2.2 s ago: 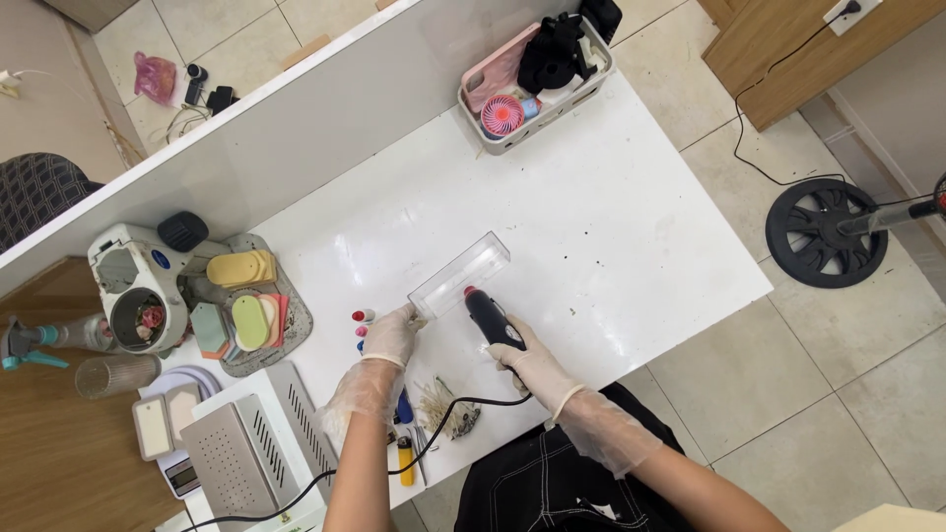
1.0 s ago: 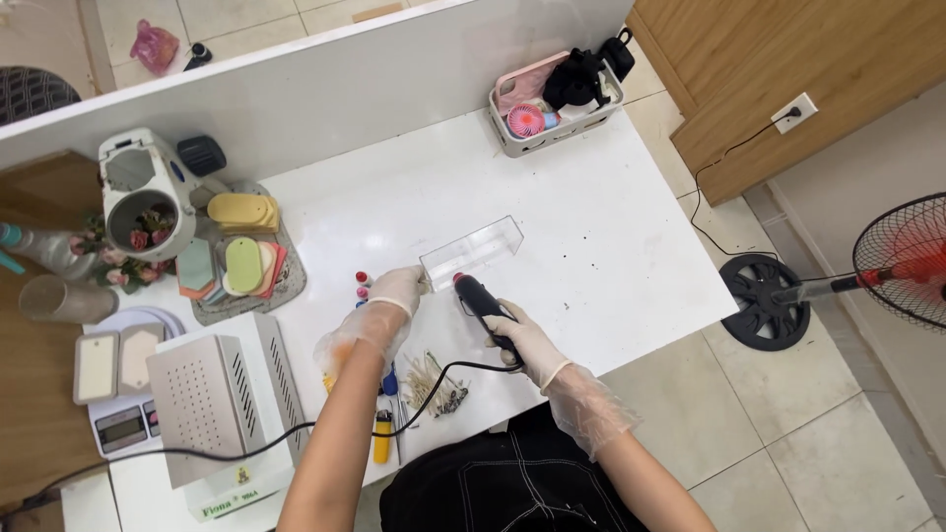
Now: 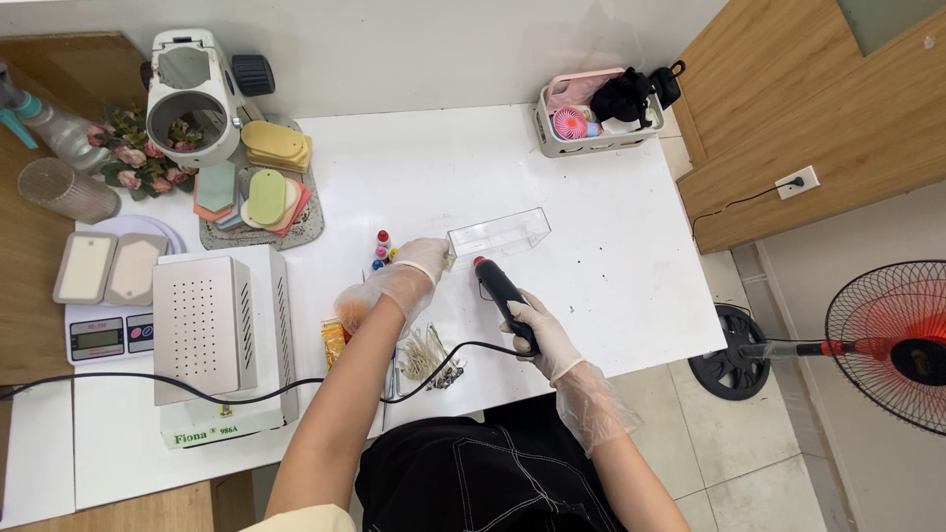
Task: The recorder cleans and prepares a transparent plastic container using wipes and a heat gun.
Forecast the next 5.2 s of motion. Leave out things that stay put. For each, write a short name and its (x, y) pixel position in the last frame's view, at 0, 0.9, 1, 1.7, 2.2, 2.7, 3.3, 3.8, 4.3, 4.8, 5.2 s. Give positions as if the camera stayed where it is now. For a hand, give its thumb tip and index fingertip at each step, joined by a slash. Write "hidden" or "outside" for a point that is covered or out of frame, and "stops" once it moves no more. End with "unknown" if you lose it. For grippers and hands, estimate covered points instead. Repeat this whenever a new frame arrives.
black heat gun with red nozzle: (507, 300) (516, 291) (515, 291) (524, 290) (517, 291) (523, 285) (500, 290) (526, 292) (531, 293) (524, 294) (524, 295)
right hand: (513, 305)/(511, 289) (519, 295)/(523, 281) (520, 296)/(522, 282) (530, 292)/(524, 282) (527, 293)/(520, 283) (528, 284)/(523, 277) (510, 293)/(502, 279) (533, 293)/(528, 282) stops

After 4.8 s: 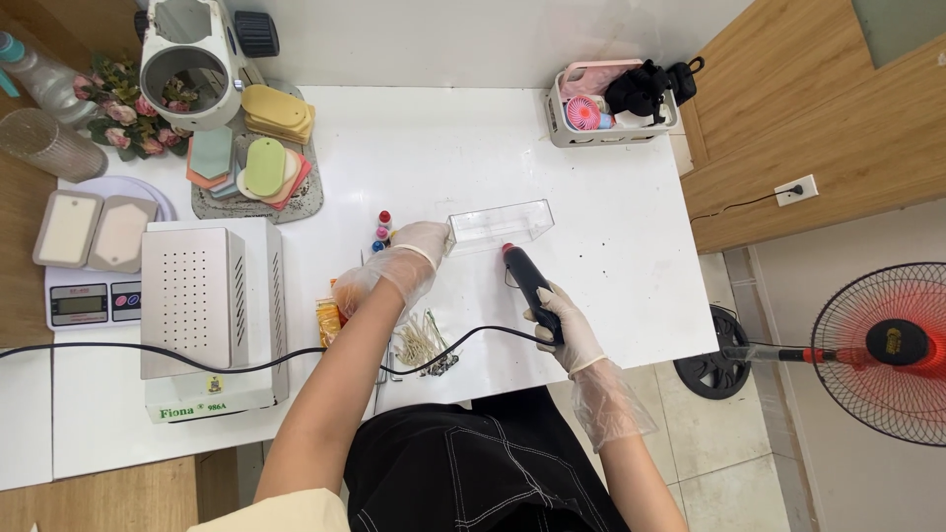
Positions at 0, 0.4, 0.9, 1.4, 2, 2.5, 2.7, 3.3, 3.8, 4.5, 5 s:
black heat gun with red nozzle: (532, 290) (532, 290) (528, 287) (534, 286) (525, 278) (522, 275) (521, 278) (505, 285) (506, 278) (503, 281) (499, 285)
right hand: (543, 292)/(536, 281) (542, 291)/(534, 280) (537, 288)/(530, 278) (542, 286)/(538, 275) (528, 284)/(543, 269) (529, 282)/(538, 269) (530, 282)/(533, 271) (533, 283)/(512, 279) (535, 274)/(513, 274) (534, 276)/(509, 275) (540, 281)/(510, 287)

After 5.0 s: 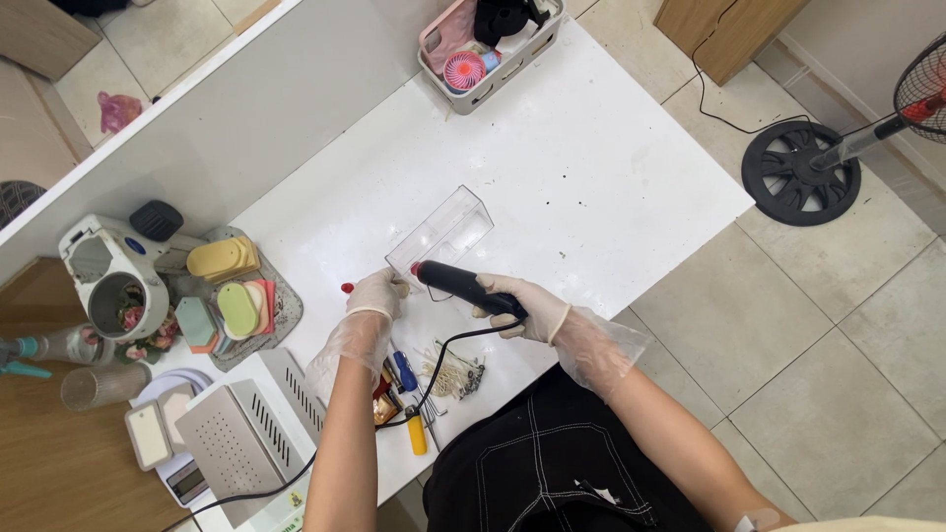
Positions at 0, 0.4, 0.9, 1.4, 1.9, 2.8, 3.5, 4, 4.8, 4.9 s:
clear plastic container: (440, 238) (441, 238) (428, 234) (428, 234) (428, 234) (436, 185) (438, 186) (434, 189) (430, 182) (431, 180)
black heat gun with red nozzle: (466, 288) (488, 309) (481, 314) (471, 306) (470, 324) stops
crumpled white wipe: hidden hidden hidden (390, 325) (412, 277) (446, 208) (475, 186) hidden hidden hidden
left hand: (404, 293)/(403, 288) (403, 283)/(399, 280) (385, 283)/(364, 251) (351, 287)/(368, 261) (435, 272)/(427, 240) (409, 205)/(419, 158) (409, 202)/(425, 158) (396, 215)/(412, 158) stops
right hand: (483, 278)/(471, 289) (497, 331)/(475, 300) (500, 321)/(477, 298) (481, 359)/(487, 303) (469, 295)/(464, 282) (452, 231)/(443, 208) (485, 207)/(467, 186) (450, 207)/(440, 194) (439, 231)/(427, 222) (445, 227)/(430, 214)

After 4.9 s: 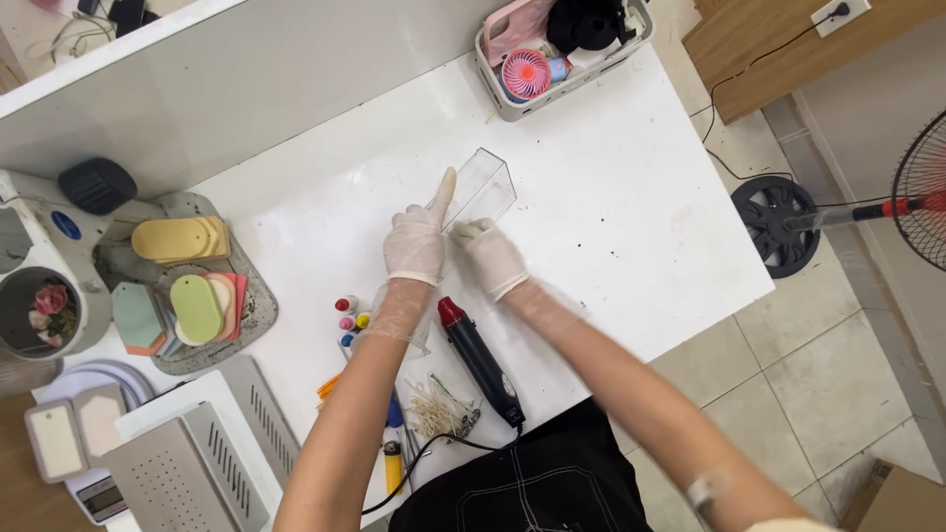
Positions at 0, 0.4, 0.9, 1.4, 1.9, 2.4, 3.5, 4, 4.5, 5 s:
clear plastic container: (470, 204) (467, 203) (461, 192) (447, 198) (451, 200) (455, 192) (353, 262) (369, 313) (501, 289) (524, 309)
crumpled white wipe: hidden hidden hidden hidden hidden hidden (433, 341) (423, 400) (468, 385) (515, 370)
left hand: (419, 234)/(450, 170) (418, 230)/(445, 167) (412, 227)/(432, 165) (402, 233)/(417, 166) (405, 226)/(427, 166) (407, 220)/(418, 157) (328, 336)/(358, 305) (360, 377)/(377, 336) (432, 344)/(428, 324) (467, 495)/(392, 278)
right hand: (467, 251)/(451, 231) (464, 248)/(454, 237) (474, 231)/(459, 205) (458, 233)/(446, 212) (476, 206)/(472, 186) (431, 240)/(428, 234) (462, 382)/(418, 346) (467, 443)/(427, 414) (506, 397)/(473, 381) (495, 387)/(506, 353)

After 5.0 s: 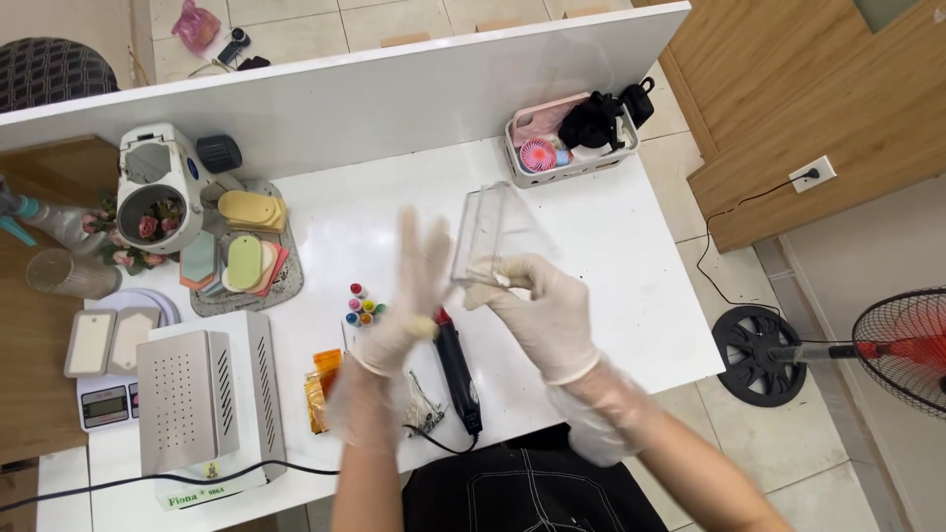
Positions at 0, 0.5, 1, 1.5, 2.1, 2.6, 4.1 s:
clear plastic container: (500, 241) (461, 271) (460, 262) (449, 270) (408, 297) (426, 301) (394, 277)
crumpled white wipe: (485, 284) (471, 319) (477, 290) hidden hidden (484, 316) (554, 351)
left hand: (431, 318)/(416, 202) (441, 310)/(469, 243) (417, 317)/(465, 221) (421, 336)/(466, 236) (426, 287)/(467, 251) (417, 327)/(452, 287) (337, 301)/(451, 252)
right hand: (468, 291)/(481, 271) (470, 318)/(468, 305) (498, 319)/(475, 297) (493, 355)/(455, 334) (492, 328)/(464, 312) (511, 322)/(478, 298) (573, 367)/(536, 348)

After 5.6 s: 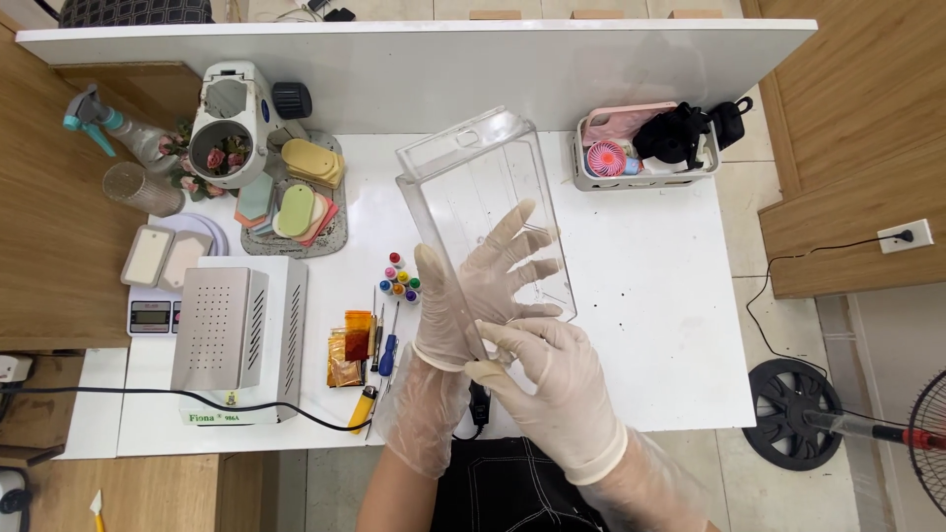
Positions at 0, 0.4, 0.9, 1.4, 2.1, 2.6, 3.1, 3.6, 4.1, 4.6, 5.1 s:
clear plastic container: (485, 233) (520, 249) (499, 243) (513, 258) (466, 227) (480, 223) (484, 225) (524, 233) (554, 253) (439, 310) (360, 357)
crumpled white wipe: (500, 349) (535, 202) (536, 207) (514, 290) (499, 265) (502, 272) (519, 298) (521, 320) (580, 338) (518, 371) (538, 361)
left hand: (409, 260)/(532, 208) (459, 266)/(553, 218) (450, 242)/(517, 220) (475, 262)/(520, 239) (400, 245)/(506, 203) (394, 278)/(523, 188) (397, 284)/(532, 181) (486, 235)/(525, 229) (455, 275)/(513, 264) (389, 338)/(429, 330) (330, 387)/(373, 354)
right hand: (475, 367)/(490, 322) (526, 214)/(523, 184) (545, 246)/(521, 216) (546, 287)/(520, 268) (501, 297)/(497, 278) (505, 302)/(507, 286) (513, 329)/(502, 308) (542, 328)/(531, 299) (614, 322)/(600, 311) (522, 366)/(508, 361) (539, 342)/(521, 349)

